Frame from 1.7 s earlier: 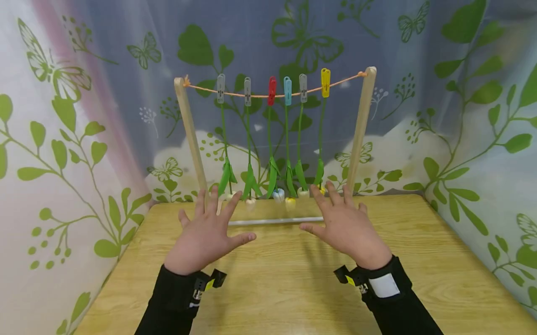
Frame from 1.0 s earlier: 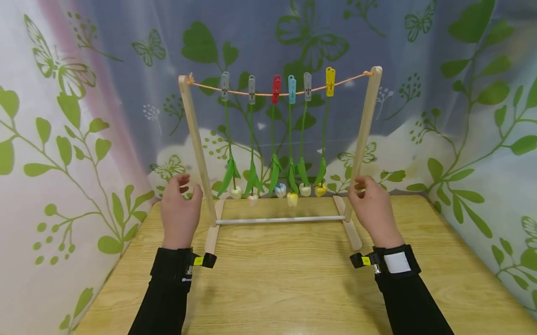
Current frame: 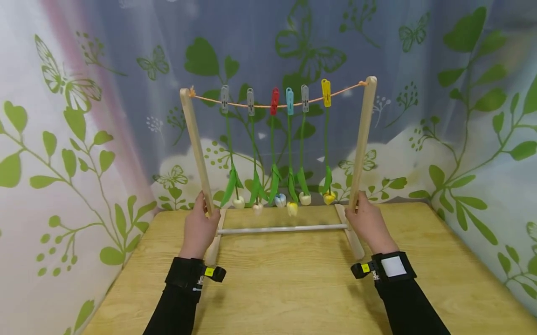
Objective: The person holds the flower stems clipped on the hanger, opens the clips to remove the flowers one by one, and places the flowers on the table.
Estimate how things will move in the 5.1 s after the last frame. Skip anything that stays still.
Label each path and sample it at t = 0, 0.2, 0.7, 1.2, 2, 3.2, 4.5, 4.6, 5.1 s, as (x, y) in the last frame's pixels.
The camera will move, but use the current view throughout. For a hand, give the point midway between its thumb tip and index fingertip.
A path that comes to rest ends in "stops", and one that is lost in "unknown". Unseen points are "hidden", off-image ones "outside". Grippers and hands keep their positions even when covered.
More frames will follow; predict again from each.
wooden hanger rack with string: (281, 229) (281, 229) (279, 233) (278, 238) (277, 237) (290, 238) (287, 241) (286, 243) (285, 251)
cream white tulip with green stem: (232, 169) (230, 168) (227, 165) (220, 168) (219, 169) (245, 179) (231, 167) (233, 170) (221, 188)
gray clothespin: (225, 99) (223, 98) (217, 98) (213, 98) (211, 100) (238, 105) (224, 103) (222, 104) (218, 110)
left hand: (213, 197) (213, 198) (210, 199) (207, 197) (206, 196) (219, 214) (207, 208) (206, 210) (202, 217)
right hand: (346, 198) (346, 202) (349, 207) (346, 220) (345, 219) (354, 198) (360, 208) (359, 210) (364, 219)

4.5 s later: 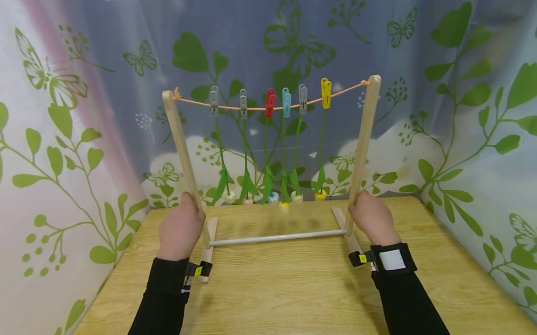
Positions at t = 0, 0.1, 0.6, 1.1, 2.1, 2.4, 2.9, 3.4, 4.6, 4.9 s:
wooden hanger rack with string: (279, 237) (278, 239) (276, 247) (276, 242) (277, 224) stops
cream white tulip with green stem: (222, 164) (224, 166) (212, 185) (219, 171) (225, 157) (227, 161) (226, 158) (224, 160) (225, 164) (229, 160)
left hand: (199, 206) (197, 208) (193, 215) (198, 212) (203, 199) (204, 199) (204, 198) (205, 196) (217, 119) (222, 115)
right hand: (351, 203) (351, 205) (355, 214) (348, 210) (338, 207) (337, 206) (337, 206) (337, 201) (333, 194) (330, 194)

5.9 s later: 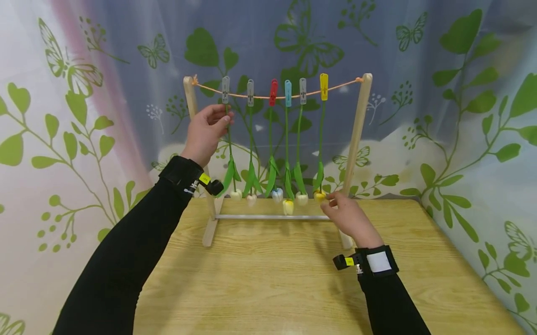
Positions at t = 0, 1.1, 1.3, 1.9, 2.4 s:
right hand: (321, 199) (318, 200) (320, 193) (307, 126) (276, 104)

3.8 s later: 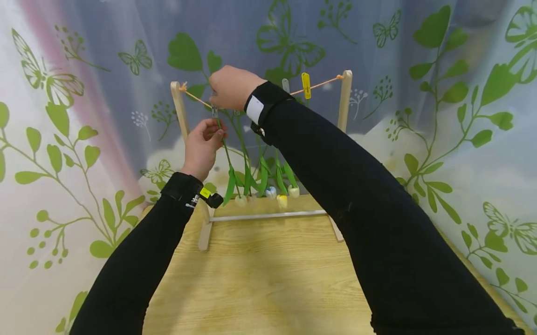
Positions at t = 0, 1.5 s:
left hand: (226, 130) (232, 142)

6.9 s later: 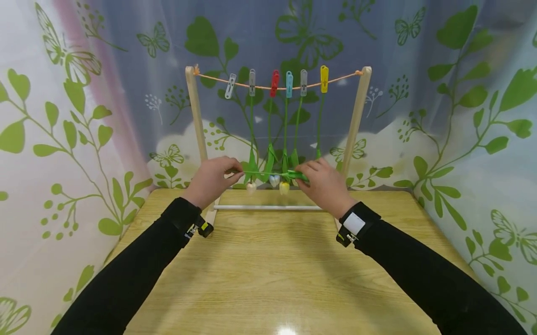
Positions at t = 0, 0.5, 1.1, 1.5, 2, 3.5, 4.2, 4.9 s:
cream white tulip with green stem: (274, 174) (274, 181) (273, 189) (274, 194) (275, 202) (276, 219) (276, 226) (276, 232)
left hand: (245, 175) (244, 180) (243, 189) (244, 195) (244, 202) (247, 218) (248, 223) (248, 228)
right hand: (295, 176) (293, 182) (291, 190) (291, 195) (290, 202) (291, 218) (291, 225) (291, 230)

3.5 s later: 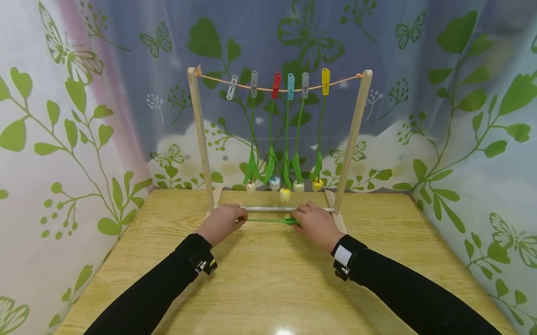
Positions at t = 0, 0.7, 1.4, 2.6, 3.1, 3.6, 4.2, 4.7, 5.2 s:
cream white tulip with green stem: (276, 221) (276, 227) (276, 233) stops
left hand: (247, 219) (248, 224) (248, 229) (246, 231) (247, 232) (250, 229) (250, 218) (246, 200) (244, 180)
right hand: (291, 220) (290, 226) (291, 231) (290, 233) (289, 233) (290, 231) stops

